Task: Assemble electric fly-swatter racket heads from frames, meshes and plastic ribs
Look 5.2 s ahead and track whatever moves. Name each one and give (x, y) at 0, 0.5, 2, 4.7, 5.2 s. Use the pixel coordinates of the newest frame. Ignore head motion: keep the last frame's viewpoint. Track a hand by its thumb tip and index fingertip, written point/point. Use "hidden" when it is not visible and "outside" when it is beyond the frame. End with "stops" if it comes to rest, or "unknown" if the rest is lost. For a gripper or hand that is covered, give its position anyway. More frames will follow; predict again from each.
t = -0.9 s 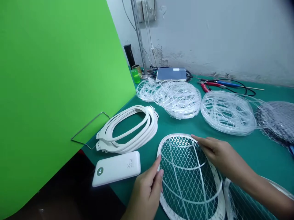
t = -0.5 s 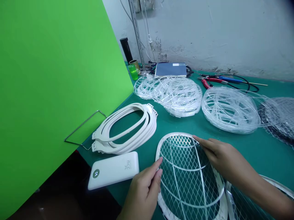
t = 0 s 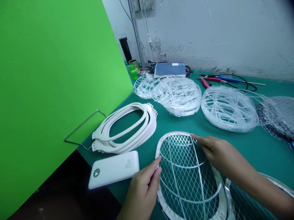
white racket head with wire mesh: (189, 178) (189, 180) (187, 181) (180, 161) (181, 165)
clear plastic oval rib: hidden hidden hidden (226, 108) outside
left hand: (161, 169)/(161, 157) (161, 170)/(162, 159) outside unknown
right hand: (202, 145)/(191, 135) (202, 145)/(191, 138) outside/(192, 202) (216, 111)/(220, 104) unknown

